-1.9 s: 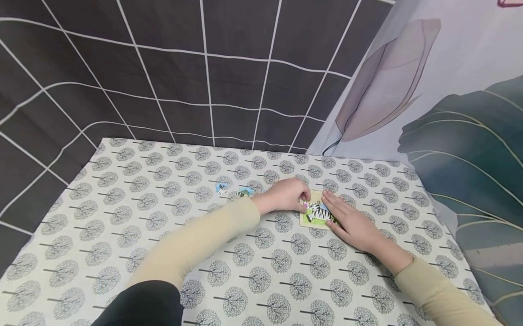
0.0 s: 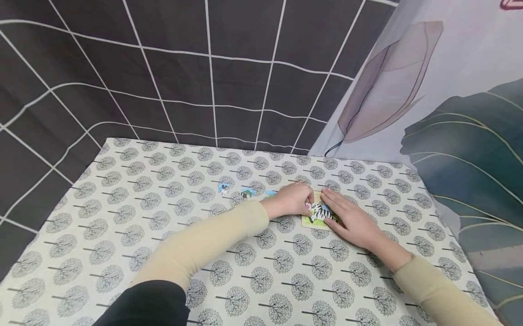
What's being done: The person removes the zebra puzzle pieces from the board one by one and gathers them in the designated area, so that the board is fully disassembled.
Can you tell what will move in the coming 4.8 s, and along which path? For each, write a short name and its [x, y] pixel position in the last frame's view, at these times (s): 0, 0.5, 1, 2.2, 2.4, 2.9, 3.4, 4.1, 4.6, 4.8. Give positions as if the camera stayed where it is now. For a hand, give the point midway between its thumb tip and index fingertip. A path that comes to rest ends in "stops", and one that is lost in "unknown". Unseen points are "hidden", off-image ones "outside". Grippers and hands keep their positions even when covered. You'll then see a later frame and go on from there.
zebra head puzzle piece with pink muzzle: [312, 207] [312, 211] [297, 203] [222, 210] stops
left hand: [316, 210] [316, 214] [298, 208] [219, 213] [222, 205] [278, 200] [313, 202] [325, 209] [326, 209] [328, 206]

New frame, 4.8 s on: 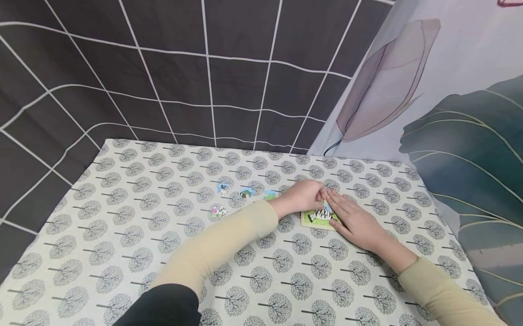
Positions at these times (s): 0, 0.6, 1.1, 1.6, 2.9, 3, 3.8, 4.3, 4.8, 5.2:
striped zebra torso puzzle piece: [324, 209] [287, 209] [248, 212] [244, 212] hidden hidden [242, 208] stops
left hand: [328, 205] [293, 201] [253, 203] [248, 205] [306, 200] [313, 201] [332, 208] [334, 211] stops

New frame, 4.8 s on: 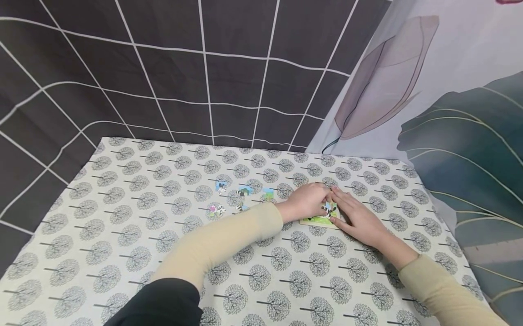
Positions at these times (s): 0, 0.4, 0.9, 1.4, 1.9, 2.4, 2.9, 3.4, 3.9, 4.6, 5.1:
zebra rump puzzle piece with blue sky: [330, 207] [332, 209] [300, 207] [269, 216] stops
left hand: [333, 208] [335, 206] [302, 202] [273, 213] [271, 213] [275, 208] [306, 208] [313, 214] stops

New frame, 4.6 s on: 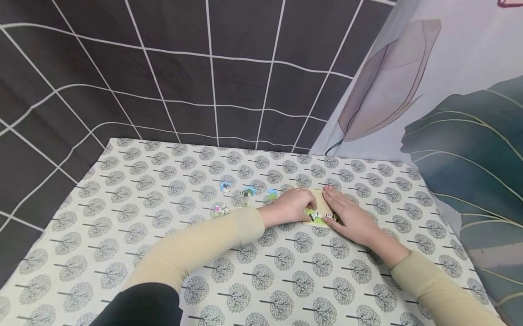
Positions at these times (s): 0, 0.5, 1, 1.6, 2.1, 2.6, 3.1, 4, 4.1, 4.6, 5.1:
green corner puzzle piece with front hoof: [312, 215] [312, 214] [308, 217] [226, 228] [214, 233] stops
left hand: [316, 215] [317, 215] [313, 210] [235, 218] [220, 225] [220, 214] [260, 196] [315, 203] [318, 205] [324, 215] [324, 218]

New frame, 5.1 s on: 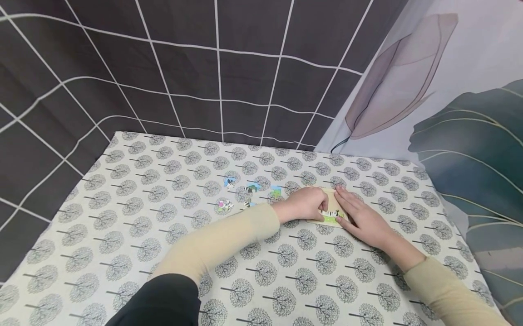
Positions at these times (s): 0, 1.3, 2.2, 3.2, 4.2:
puzzle piece with zebra legs and grass: [328, 216] [275, 214] [247, 233] stops
left hand: [329, 217] [275, 210] [247, 229] [274, 212] [342, 204]

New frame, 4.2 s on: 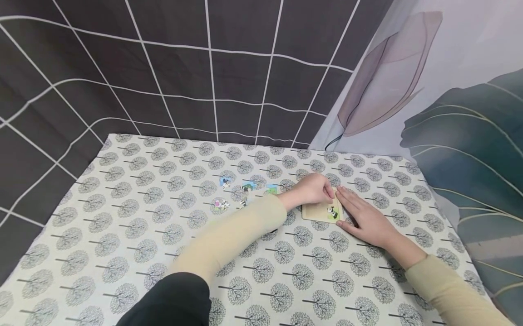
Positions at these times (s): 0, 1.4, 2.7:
green corner puzzle piece with hind hoof: [333, 213] [335, 215] [268, 236]
left hand: [337, 200] [340, 208] [273, 230]

